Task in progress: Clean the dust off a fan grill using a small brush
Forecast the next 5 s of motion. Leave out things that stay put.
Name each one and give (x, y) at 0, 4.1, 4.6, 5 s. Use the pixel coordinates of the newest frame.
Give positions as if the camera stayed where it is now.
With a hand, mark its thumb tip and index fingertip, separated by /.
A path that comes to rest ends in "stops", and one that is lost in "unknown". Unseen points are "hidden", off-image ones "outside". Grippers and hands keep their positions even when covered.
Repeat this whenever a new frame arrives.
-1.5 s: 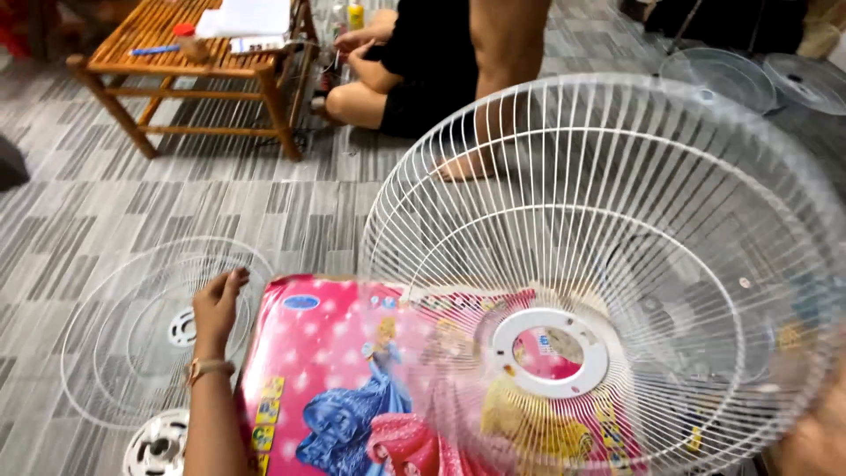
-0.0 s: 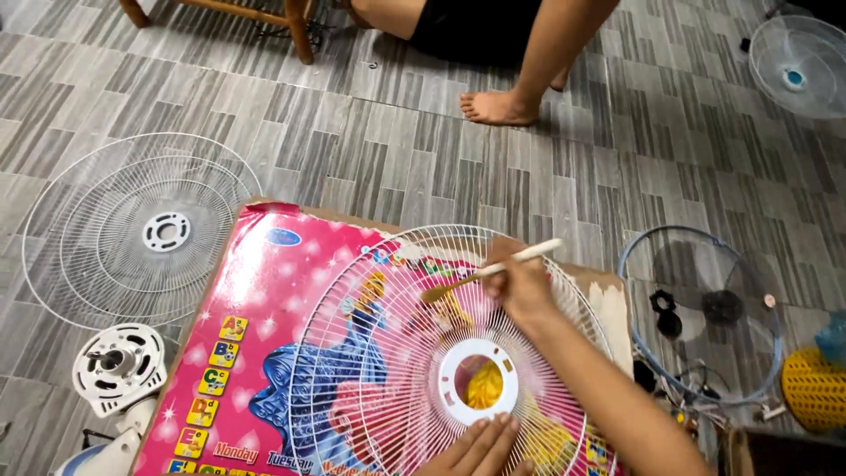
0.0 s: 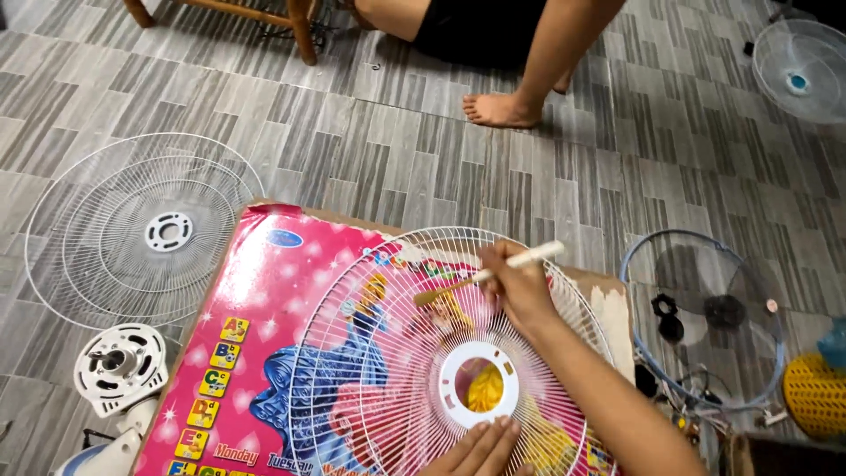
small white-handled brush: (489, 272) (479, 311) (482, 331) (497, 313)
right hand: (494, 262)/(494, 263) (493, 307)/(477, 301) (494, 314)/(483, 318) (507, 305)/(494, 306)

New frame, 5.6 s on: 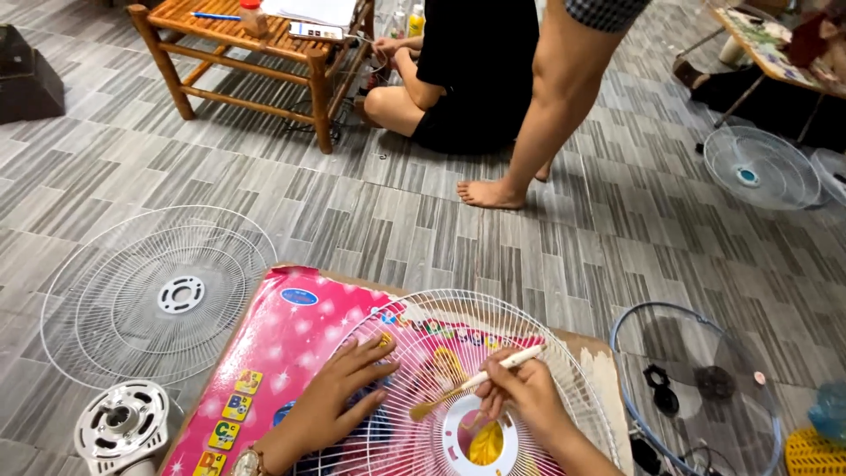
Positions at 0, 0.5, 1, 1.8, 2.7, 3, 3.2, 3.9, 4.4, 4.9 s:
small white-handled brush: (477, 379) (474, 354) (471, 352) (483, 376) (478, 348) (483, 345) (468, 365) (458, 382) (471, 368) (492, 345)
left hand: (385, 396)/(399, 368) (385, 393)/(398, 366) (395, 409)/(394, 358) (380, 391)/(379, 343) (378, 392)/(380, 352) (378, 391)/(381, 355) stops
right hand: (499, 356)/(486, 363) (486, 347)/(475, 352) (492, 335)/(478, 342) (471, 369)/(485, 383) (494, 336)/(483, 341) (499, 331)/(486, 338) (485, 344)/(474, 352) (477, 358)/(469, 364) (491, 349)/(480, 353) (507, 337)/(497, 339)

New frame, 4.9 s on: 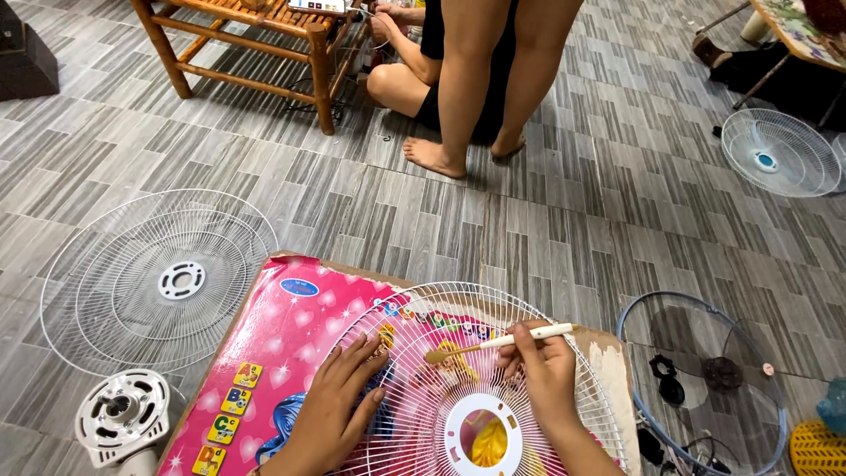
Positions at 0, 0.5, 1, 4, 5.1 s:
white wire fan grill: (482, 436) (483, 436) (484, 436) (462, 429) (485, 449)
small white-handled brush: (498, 342) (487, 350) (472, 370) (456, 376) (444, 416)
left hand: (384, 392)/(387, 358) (383, 390)/(388, 357) (384, 390)/(388, 357) outside/(378, 460) outside/(349, 467)
right hand: (515, 335)/(504, 336) (504, 337)/(493, 342) (486, 352)/(490, 341) (466, 381)/(466, 367) (465, 396)/(455, 400)

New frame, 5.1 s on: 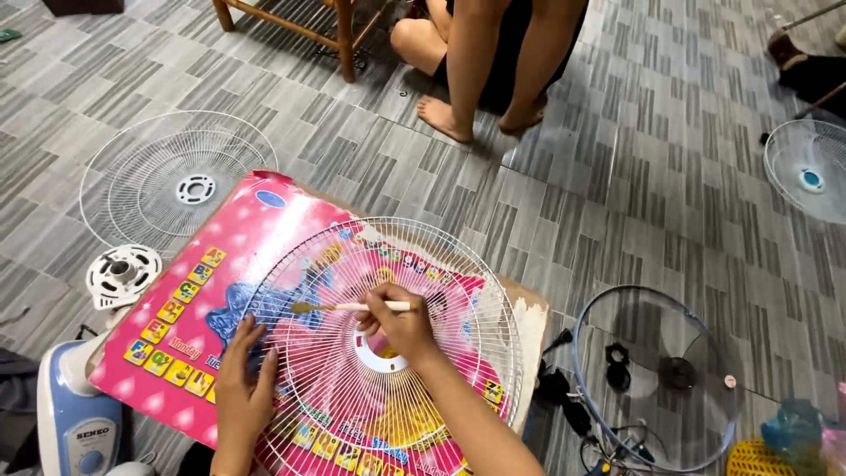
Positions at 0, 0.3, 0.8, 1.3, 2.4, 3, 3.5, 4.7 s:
white wire fan grill: (385, 344) (385, 338) (392, 332) (397, 329) (388, 313) (393, 323) stops
small white-handled brush: (350, 307) (360, 297) (399, 298) (418, 252) (353, 236) (352, 226) (342, 266) (378, 283)
left hand: (274, 355)/(265, 330) (273, 360)/(266, 332) (278, 353)/(267, 330) (312, 233)/(314, 232) (283, 226)/(310, 222) (286, 235)/(310, 227) (285, 232)/(310, 223) (284, 229)/(306, 221)
right hand: (372, 294)/(364, 297) (373, 299)/(371, 302) (405, 292)/(398, 287) (430, 255)/(426, 257) (372, 214)/(371, 222) (368, 208)/(362, 217) (363, 244)/(362, 247) (411, 258)/(407, 257)

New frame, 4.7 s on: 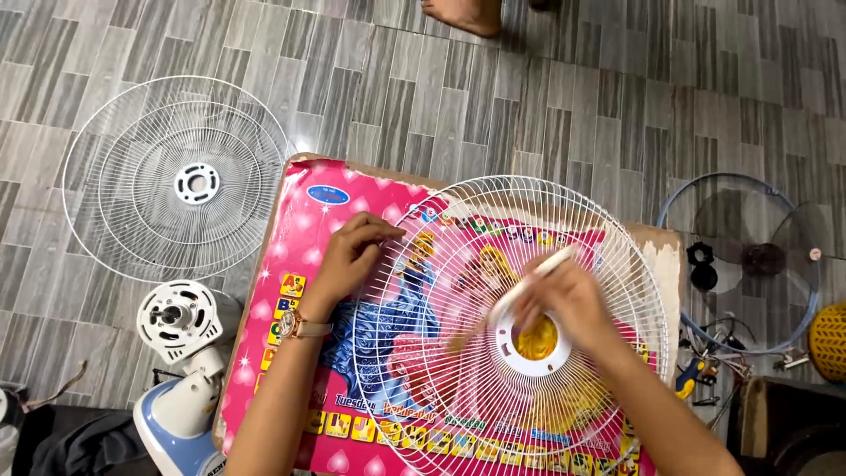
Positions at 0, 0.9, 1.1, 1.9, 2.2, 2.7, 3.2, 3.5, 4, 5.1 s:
small white-handled brush: (509, 299) (449, 274) (456, 251) (477, 325) (485, 314) (531, 276) (515, 322) (509, 331) (542, 288) (492, 349)
right hand: (544, 267)/(535, 263) (457, 265)/(455, 265) (471, 248)/(467, 250) (503, 285)/(499, 286) (505, 290)/(511, 290) (545, 278)/(542, 273) (546, 290)/(535, 289) (545, 305)/(535, 305) (567, 293)/(561, 284) (529, 344)/(520, 335)

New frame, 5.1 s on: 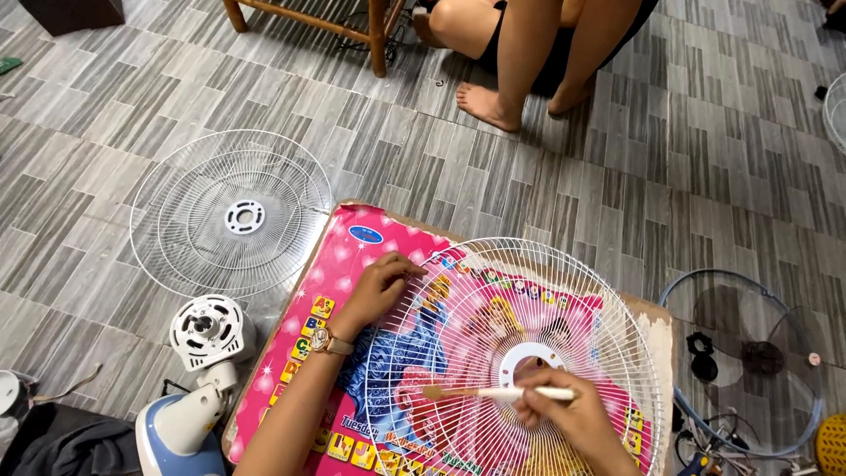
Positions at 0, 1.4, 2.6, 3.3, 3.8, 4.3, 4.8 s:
small white-handled brush: (498, 393) (516, 321) (468, 364) (507, 339) (475, 338) (471, 369) (459, 360)
right hand: (534, 392)/(526, 382) (544, 317)/(528, 318) (497, 341)/(483, 344) (516, 335)/(505, 330) (502, 343)/(495, 342) (519, 341)/(484, 356) (482, 353)/(471, 354)

